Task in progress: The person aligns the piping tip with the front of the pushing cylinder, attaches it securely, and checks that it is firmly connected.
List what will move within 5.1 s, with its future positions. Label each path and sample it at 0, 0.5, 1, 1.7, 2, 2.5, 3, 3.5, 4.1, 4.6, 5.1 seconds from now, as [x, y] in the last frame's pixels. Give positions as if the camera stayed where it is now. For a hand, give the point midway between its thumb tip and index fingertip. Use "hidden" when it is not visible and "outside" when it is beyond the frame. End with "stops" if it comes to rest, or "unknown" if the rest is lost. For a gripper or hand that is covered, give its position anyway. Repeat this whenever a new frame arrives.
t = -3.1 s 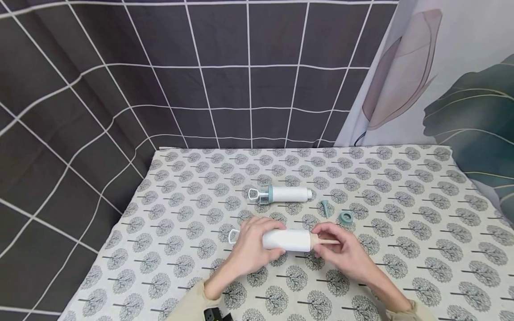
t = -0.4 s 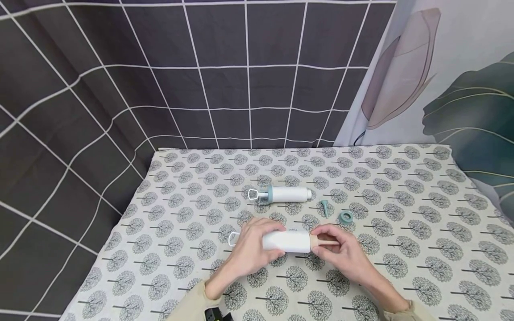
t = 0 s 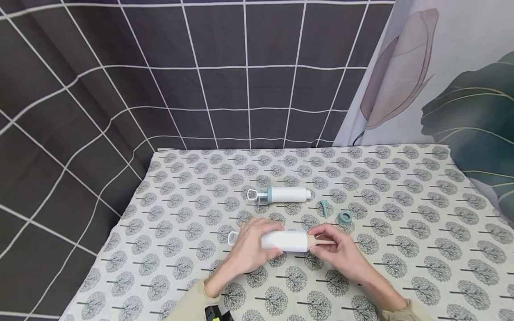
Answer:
white piping syringe with beige trim: [278, 240] [277, 239] [274, 238] [270, 236] [266, 236] [266, 235] [266, 236] stops
beige piping tip with collar: [317, 242] [315, 241] [311, 238] [304, 236] [300, 236] stops
left hand: [285, 244] [284, 243] [281, 240] [277, 238] [272, 238] [271, 238] [273, 235] [279, 214] [309, 203] [321, 201] [327, 200]
right hand: [313, 245] [313, 244] [319, 241] [330, 234] [330, 235] [331, 236] [331, 234] [338, 232] [351, 224] [355, 221] [356, 222]

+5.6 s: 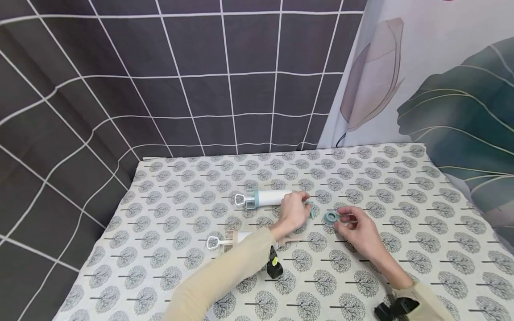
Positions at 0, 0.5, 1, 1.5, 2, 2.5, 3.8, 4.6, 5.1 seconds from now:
teal piping tip: [312, 210] [312, 208] [311, 206] [312, 206] [312, 210] [312, 214] [307, 214] stops
teal screw ring: [331, 217] [331, 217] [331, 217] [331, 216] [332, 217] [332, 218] [327, 219] [319, 217] [314, 218]
left hand: [314, 202] [314, 202] [315, 204] [316, 206] [315, 209] [313, 211] [304, 212] [301, 215] [303, 218]
right hand: [341, 220] [339, 218] [335, 218] [334, 218] [335, 219] [338, 220] [334, 223] [325, 225] [321, 225]

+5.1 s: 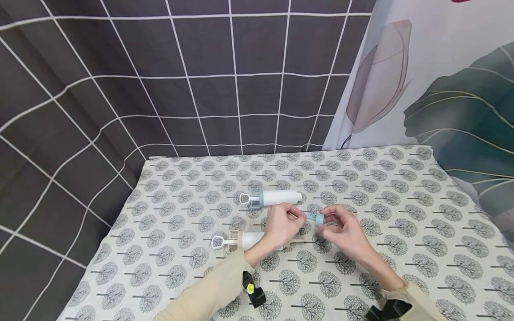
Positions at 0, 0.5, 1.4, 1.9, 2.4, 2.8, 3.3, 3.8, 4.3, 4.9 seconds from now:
teal piping tip: [310, 218] [312, 218] [320, 222] [322, 224] [322, 225] [324, 224] stops
left hand: [308, 219] [310, 220] [314, 224] [315, 226] [315, 227] [315, 226] [314, 227] [296, 211] [282, 198] [272, 191]

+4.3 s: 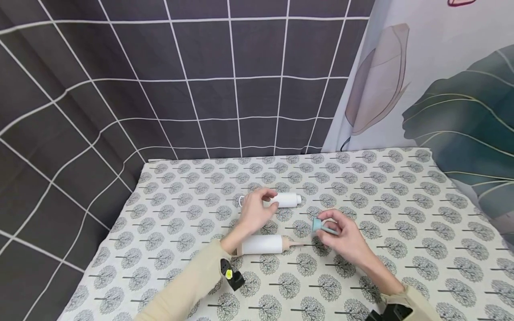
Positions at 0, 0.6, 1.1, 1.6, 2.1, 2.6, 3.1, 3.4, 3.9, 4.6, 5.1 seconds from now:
white piping syringe with teal trim: [275, 200] [275, 200] [275, 200] [274, 200] [274, 199] [274, 200] [269, 202] [268, 205] [269, 215] [270, 220] [271, 223]
left hand: [281, 200] [271, 194] [272, 196] [274, 199] [274, 199] [273, 200] [269, 203] [268, 206] [268, 216] [268, 222] [269, 224]

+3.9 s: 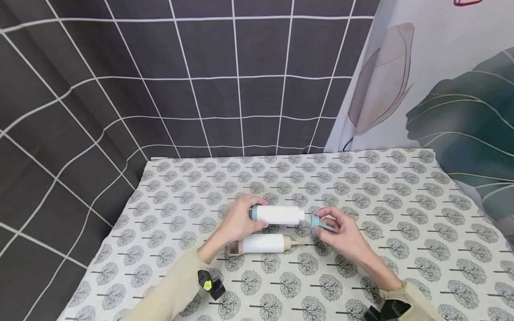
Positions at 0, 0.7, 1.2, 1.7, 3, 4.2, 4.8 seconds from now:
white piping syringe with teal trim: [271, 214] [272, 219] [273, 222] stops
left hand: [270, 216] [270, 221] [271, 224] stops
right hand: [320, 228] [316, 227] [314, 229] [312, 229] stops

